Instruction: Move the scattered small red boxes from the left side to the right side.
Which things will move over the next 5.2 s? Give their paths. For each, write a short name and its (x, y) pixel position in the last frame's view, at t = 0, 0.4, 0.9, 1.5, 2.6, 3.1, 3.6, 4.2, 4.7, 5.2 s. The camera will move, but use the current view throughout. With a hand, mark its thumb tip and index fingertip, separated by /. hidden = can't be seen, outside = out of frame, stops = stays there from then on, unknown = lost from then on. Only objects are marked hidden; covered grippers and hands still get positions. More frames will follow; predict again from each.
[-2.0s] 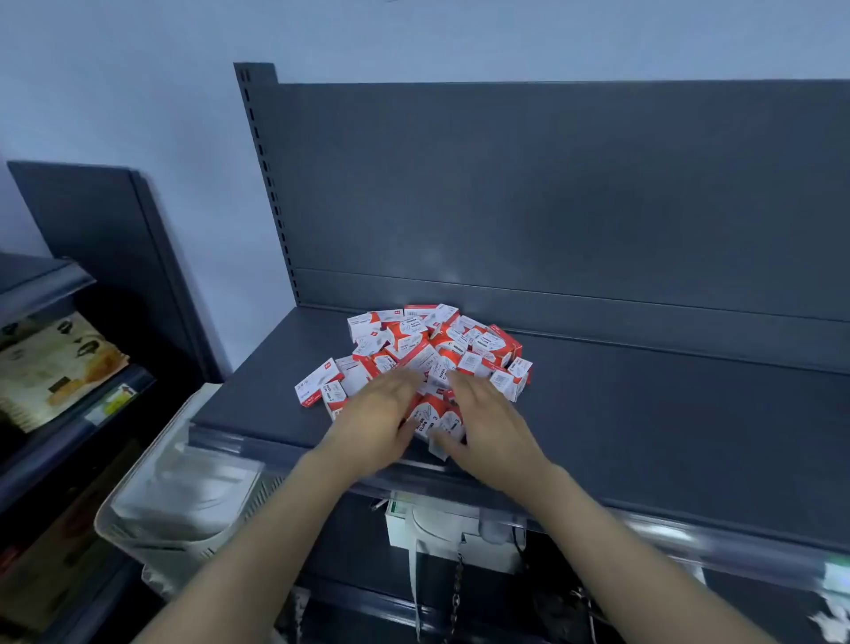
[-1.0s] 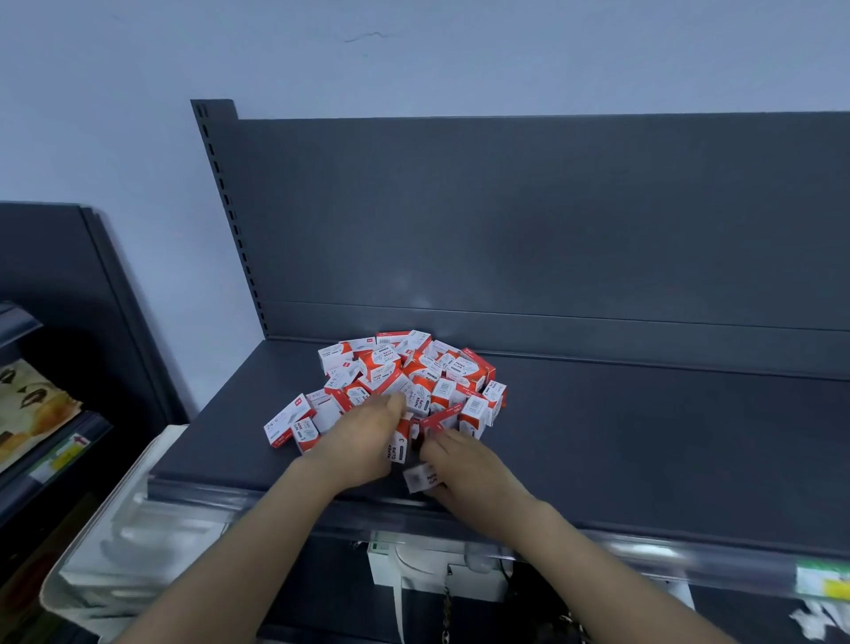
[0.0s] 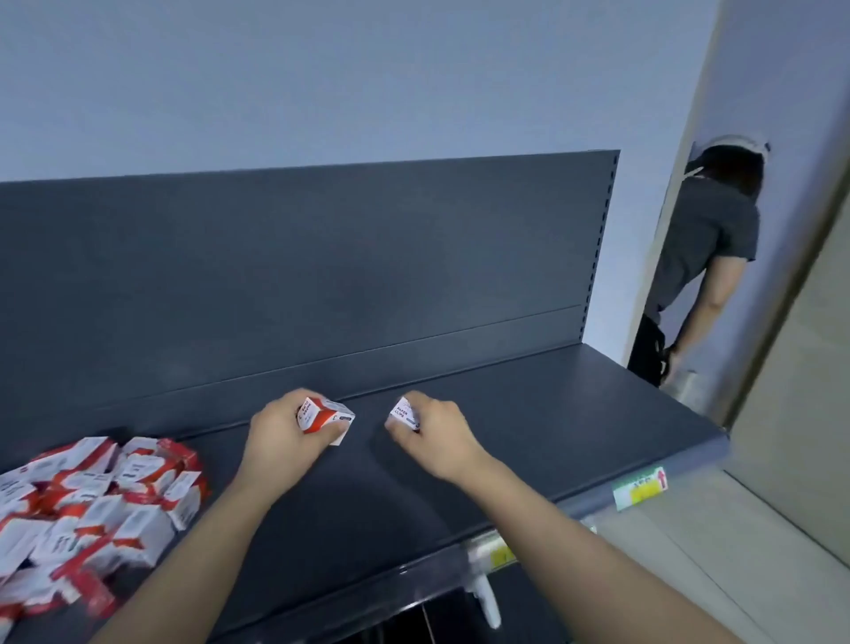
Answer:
small red and white box: (324, 417) (536, 396) (580, 416) hidden hidden hidden hidden (561, 427) stops
small red and white box: (405, 414) (569, 405) (607, 423) (627, 429) stops
small red and white box: hidden hidden hidden hidden outside outside outside (322, 407) (512, 381) (535, 403)
small red and white box: hidden hidden hidden hidden outside outside outside (373, 426) (555, 385) (569, 398)
left hand: (342, 426)/(332, 411) (541, 397)/(527, 393) (578, 406)/(565, 410) (501, 389)/(462, 358) outside outside outside (322, 410)/(315, 413) (513, 383)/(504, 378) (531, 415)/(528, 408)
right hand: (390, 417)/(407, 422) (576, 409)/(576, 404) (612, 428)/(614, 400) (512, 391)/(521, 355) outside outside outside (383, 440)/(373, 402) (563, 394)/(557, 368) (580, 410)/(580, 399)

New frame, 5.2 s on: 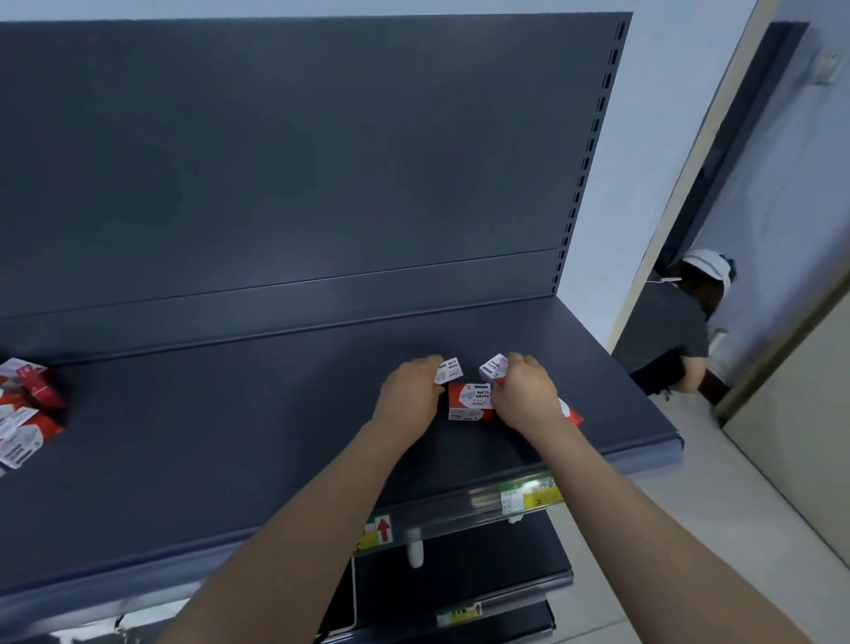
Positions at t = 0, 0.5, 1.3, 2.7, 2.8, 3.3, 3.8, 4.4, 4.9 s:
small red and white box: (448, 370) hidden hidden hidden hidden (425, 370) stops
slim red and white box: outside outside hidden outside outside (80, 417) (284, 427) (278, 447) (278, 447)
slim red and white box: outside outside outside outside outside (157, 456) (326, 436) (333, 455) (333, 455)
left hand: (437, 385)/(438, 376) (366, 359)/(355, 360) outside outside outside (92, 418)/(99, 398) (281, 430)/(286, 422) (241, 405)/(223, 386) outside
right hand: (501, 385)/(509, 371) (398, 344)/(422, 311) outside outside outside (187, 446)/(193, 438) (347, 428)/(354, 420) (270, 385)/(302, 369) outside

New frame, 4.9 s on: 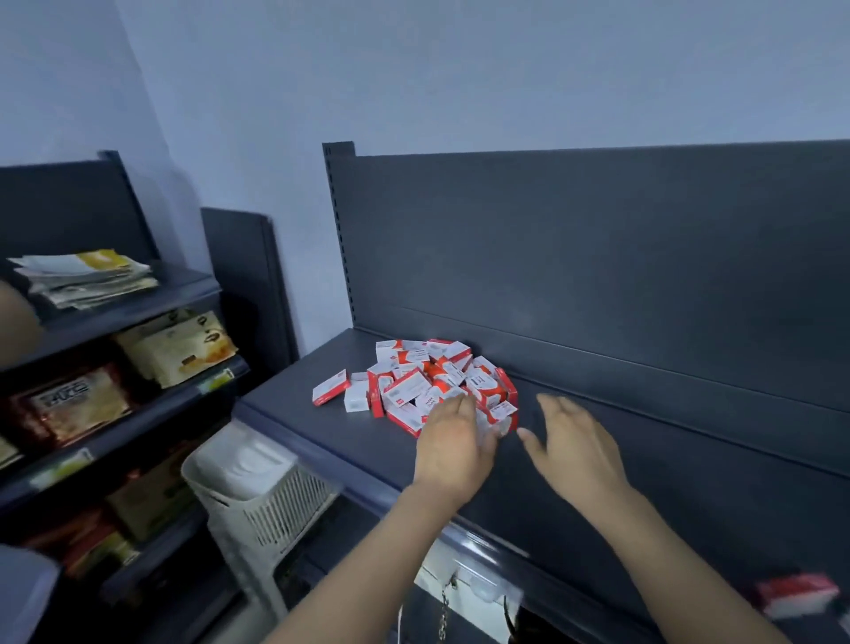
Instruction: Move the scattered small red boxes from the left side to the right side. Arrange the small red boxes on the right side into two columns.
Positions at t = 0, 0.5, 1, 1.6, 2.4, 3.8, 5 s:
slim red and white box: (329, 386) (329, 386) (342, 380) (332, 358) (687, 444) (731, 552) (731, 552)
slim red and white box: (405, 389) hidden hidden (410, 370) (778, 494) (832, 563) (832, 563)
small red and white box: hidden hidden hidden hidden (458, 399) (458, 399) (463, 377)
small red and white box: (473, 426) (473, 426) (473, 426) (473, 426) (473, 426) hidden (478, 447)
left hand: (497, 418)/(476, 393) (329, 380)/(321, 380) (333, 392)/(339, 373) (334, 358)/(330, 354) (683, 449)/(682, 439) (511, 415)/(503, 405) (465, 376)/(456, 371)
right hand: (520, 420)/(536, 392) (399, 391)/(392, 364) (411, 386)/(403, 374) (419, 392)/(410, 368) (813, 512)/(806, 494) (532, 434)/(542, 409) (478, 441)/(488, 420)

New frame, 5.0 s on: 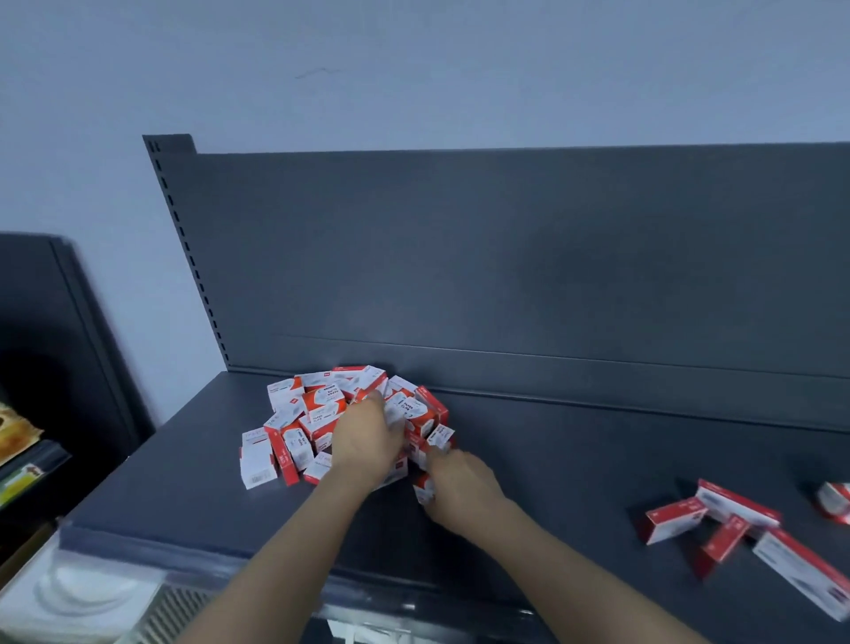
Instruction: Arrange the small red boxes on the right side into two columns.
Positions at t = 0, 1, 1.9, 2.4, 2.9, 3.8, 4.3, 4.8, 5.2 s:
small red and white box: (394, 413) outside outside stops
small red and white box: (425, 489) outside hidden hidden hidden hidden hidden outside outside
slim red and white box: (319, 467) (319, 467) (319, 467) (319, 467) (319, 467) (346, 473) (345, 495) (469, 438) (700, 542)
slim red and white box: (376, 475) (376, 475) (376, 475) (376, 475) (376, 475) (375, 478) (385, 486) (521, 468) (759, 545)
left hand: (395, 410)/(381, 405) outside outside (614, 433)/(563, 397) (304, 446)/(285, 442) (332, 477)/(341, 438) (354, 514)/(334, 484) (470, 439)/(454, 454) (705, 540)/(686, 531)
right hand: (426, 483)/(429, 454) outside outside (636, 432)/(631, 387) (380, 467)/(380, 432) (388, 474)/(377, 459) (400, 485)/(395, 472) (529, 467)/(527, 444) (761, 543)/(757, 521)

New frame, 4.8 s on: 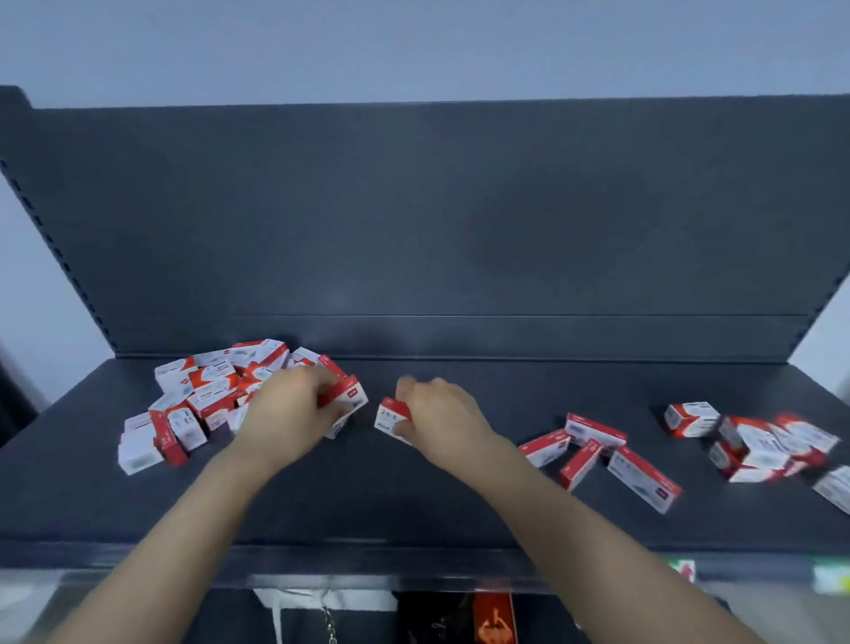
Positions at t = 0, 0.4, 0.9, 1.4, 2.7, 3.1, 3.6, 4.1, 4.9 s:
slim red and white box: (344, 396) (553, 465) (602, 513) stops
slim red and white box: (393, 418) (592, 459) (623, 502) hidden hidden (649, 506) stops
small red and white box: (254, 414) (254, 414) (254, 414) (254, 414) (266, 400) (355, 347) (664, 350) (762, 373) (736, 405)
small red and white box: (335, 411) (335, 411) (335, 411) (335, 411) (330, 410) (404, 368) (733, 371) (848, 393) hidden
left hand: (348, 397)/(326, 412) (555, 462)/(542, 457) (587, 503)/(580, 497) (511, 430)/(490, 441) (280, 396)/(262, 384) (373, 354)/(347, 350) (684, 358)/(650, 337) (769, 386)/(740, 362) (721, 343)/(680, 313)
right hand: (404, 418)/(405, 396) (601, 458)/(599, 441) (635, 485)/(613, 473) (537, 427)/(548, 418) (318, 408)/(337, 387) (388, 373)/(417, 356) (697, 367)/(717, 343) (807, 390)/(830, 373) (726, 345)/(739, 321)

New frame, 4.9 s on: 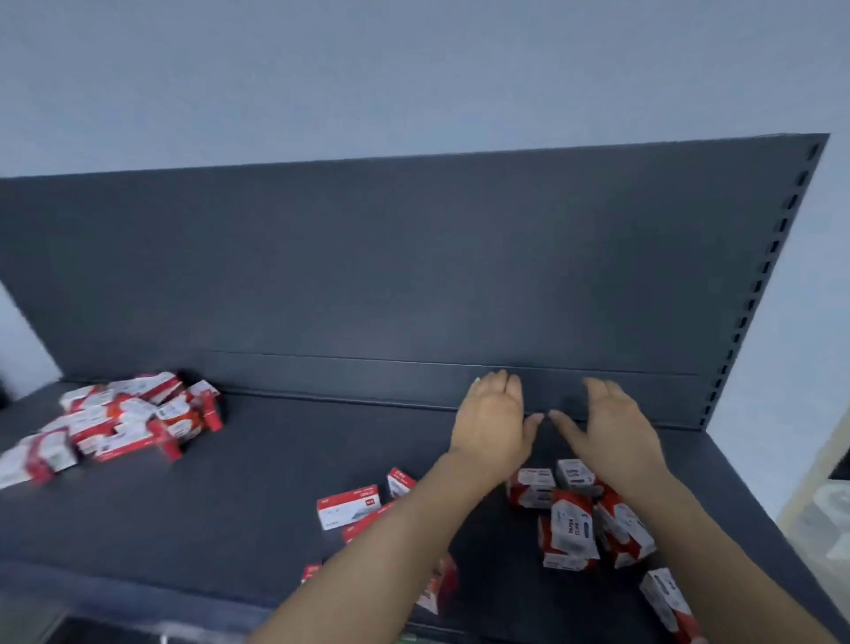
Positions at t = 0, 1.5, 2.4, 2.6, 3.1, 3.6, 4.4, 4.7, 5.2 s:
small red and white box: hidden (139, 417) (426, 372) (524, 411) (563, 442) (568, 458) hidden hidden hidden
small red and white box: hidden (171, 418) (469, 395) (580, 429) (608, 453) hidden hidden hidden hidden
left hand: (537, 405)/(512, 369) (129, 417)/(150, 397) (427, 370)/(428, 357) (528, 401)/(526, 392) (562, 419)/(555, 431) (563, 427)/(542, 399) (174, 386)/(162, 351) (42, 407)/(33, 378) (50, 441)/(6, 459)
right hand: (550, 407)/(581, 380) (183, 423)/(169, 404) (452, 409)/(483, 372) (564, 442)/(592, 401) (592, 465)/(620, 440) (581, 439)/(608, 422) (206, 380)/(242, 336) (107, 409)/(139, 383) (147, 433)/(165, 414)

